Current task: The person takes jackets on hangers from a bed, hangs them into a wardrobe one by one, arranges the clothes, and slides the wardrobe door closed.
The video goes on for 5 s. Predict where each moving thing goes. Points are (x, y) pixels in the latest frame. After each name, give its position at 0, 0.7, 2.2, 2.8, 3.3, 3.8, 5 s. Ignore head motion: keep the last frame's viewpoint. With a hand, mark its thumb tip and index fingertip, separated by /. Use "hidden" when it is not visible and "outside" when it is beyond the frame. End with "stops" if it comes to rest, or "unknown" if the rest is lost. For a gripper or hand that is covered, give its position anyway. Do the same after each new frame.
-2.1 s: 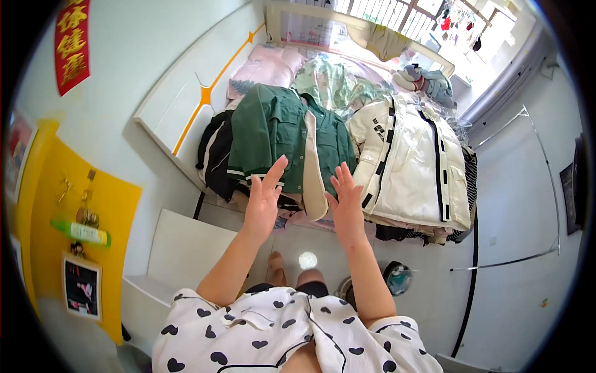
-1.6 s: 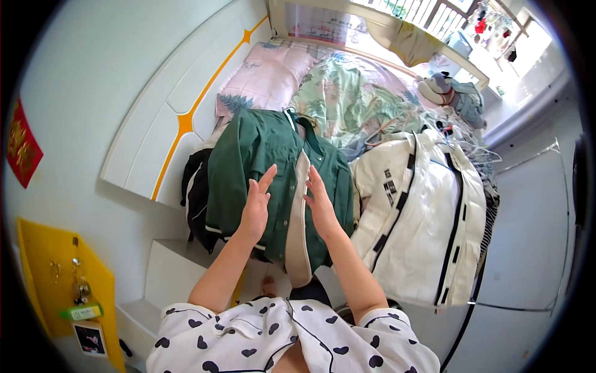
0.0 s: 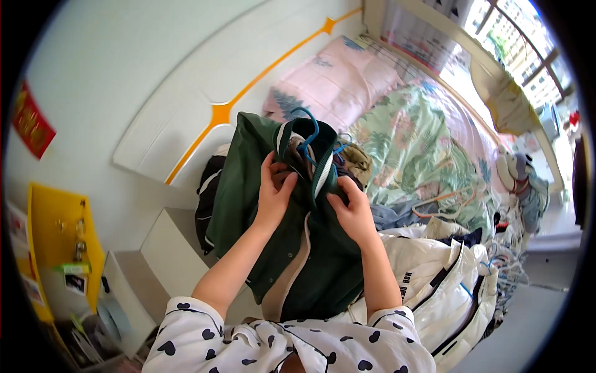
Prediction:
green varsity jacket on blue hanger: (291, 224) (182, 342) outside outside outside outside outside
left hand: (292, 178)/(269, 154) outside unknown
right hand: (326, 197)/(332, 186) outside unknown

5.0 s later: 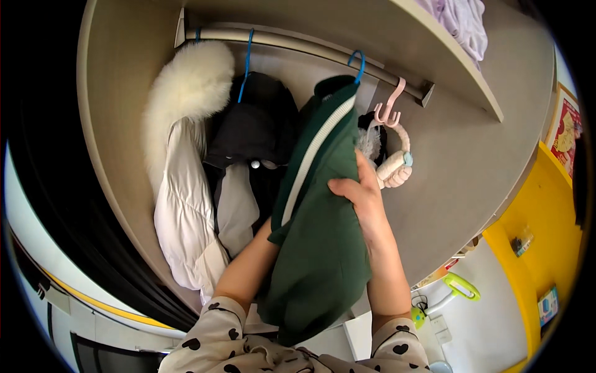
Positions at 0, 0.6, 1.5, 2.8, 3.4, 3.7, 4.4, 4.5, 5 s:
green varsity jacket on blue hanger: (317, 219) (274, 179) (271, 193) (272, 193) (294, 191) (270, 180) (274, 178) (273, 177) (252, 187)
left hand: (315, 169)/(327, 155) (243, 135)/(249, 129) (274, 210)/(261, 167) (288, 280)/(268, 248) (275, 266)/(282, 257) (250, 245)/(250, 235) (269, 273)/(265, 260) (267, 274)/(262, 262) (278, 290)/(260, 273)
right hand: (330, 183)/(330, 146) (274, 116)/(270, 98) (272, 110)/(267, 113) (319, 261)/(321, 218) (300, 257)/(291, 241) (270, 288)/(254, 273) (237, 253)/(234, 245) (250, 275)/(243, 261) (282, 270)/(298, 237)

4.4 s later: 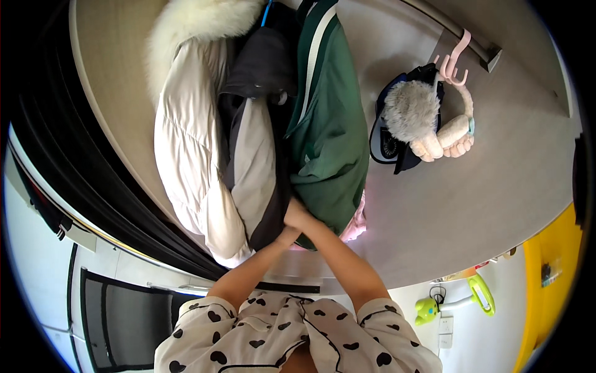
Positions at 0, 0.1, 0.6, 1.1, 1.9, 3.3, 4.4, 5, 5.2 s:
green varsity jacket on blue hanger: (328, 131) (329, 130) (312, 135) (318, 156) stops
left hand: (301, 227)/(300, 213) (299, 227)/(298, 214) (303, 247)/(290, 224) (333, 253)/(325, 212) outside unknown
right hand: (270, 199)/(270, 190) (278, 224)/(275, 208) (311, 226)/(337, 193) (379, 226)/(351, 208) unknown

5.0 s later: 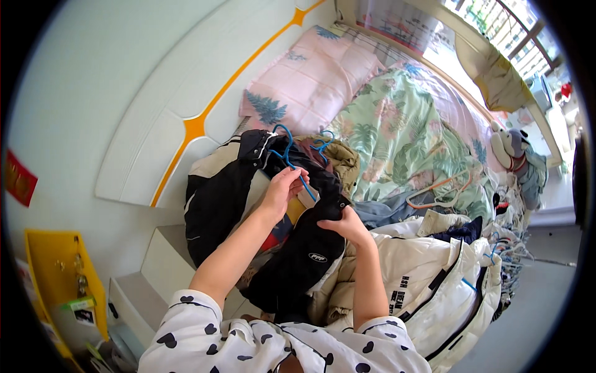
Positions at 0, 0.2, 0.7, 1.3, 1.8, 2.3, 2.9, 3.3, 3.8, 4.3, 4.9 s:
black and beige puffer jacket on blue hanger: (265, 224) (252, 231) (200, 292) outside outside outside outside outside outside outside outside
left hand: (293, 170)/(300, 173) (258, 195)/(269, 198) (150, 341)/(143, 339) outside outside outside outside outside unknown
right hand: (317, 228)/(322, 209) (290, 252)/(296, 212) (216, 355)/(208, 346) outside outside outside outside unknown

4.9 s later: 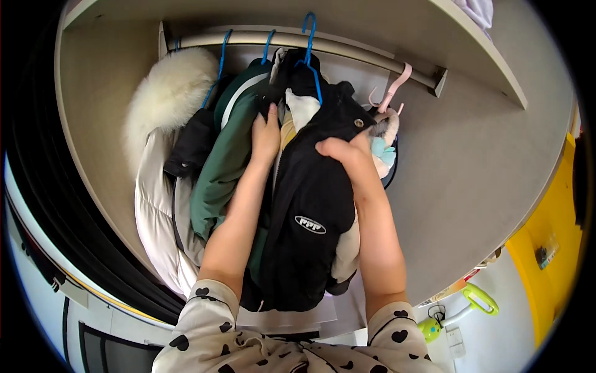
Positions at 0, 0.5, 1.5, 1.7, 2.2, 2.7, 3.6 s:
black and beige puffer jacket on blue hanger: (312, 191) (313, 201) (312, 204) (315, 207) (310, 209) (324, 214) (313, 211)
left hand: (270, 105)/(268, 105) (270, 153)/(275, 146) (293, 228)/(293, 210) (297, 223)/(294, 207) (285, 255)/(276, 239) (312, 239)/(315, 224) (307, 244)/(310, 229)
right hand: (321, 147)/(315, 118) (317, 138)/(315, 114) (345, 285)/(356, 272) (360, 289)/(358, 267) (336, 269)/(345, 257) (354, 294)/(362, 268) (299, 292)/(304, 266)

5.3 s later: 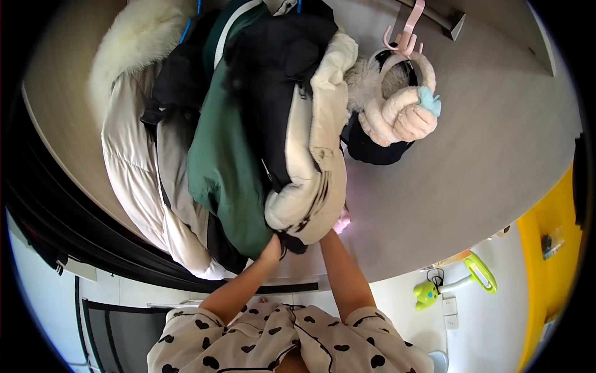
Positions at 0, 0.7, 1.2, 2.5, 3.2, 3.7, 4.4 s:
black and beige puffer jacket on blue hanger: (298, 131) (291, 141) (293, 148) hidden hidden hidden hidden
left hand: (264, 223)/(267, 216) (260, 221)/(256, 216) (282, 269)/(275, 247) unknown
right hand: (312, 194)/(306, 193) (324, 213)/(322, 211) (333, 223)/(330, 212) unknown

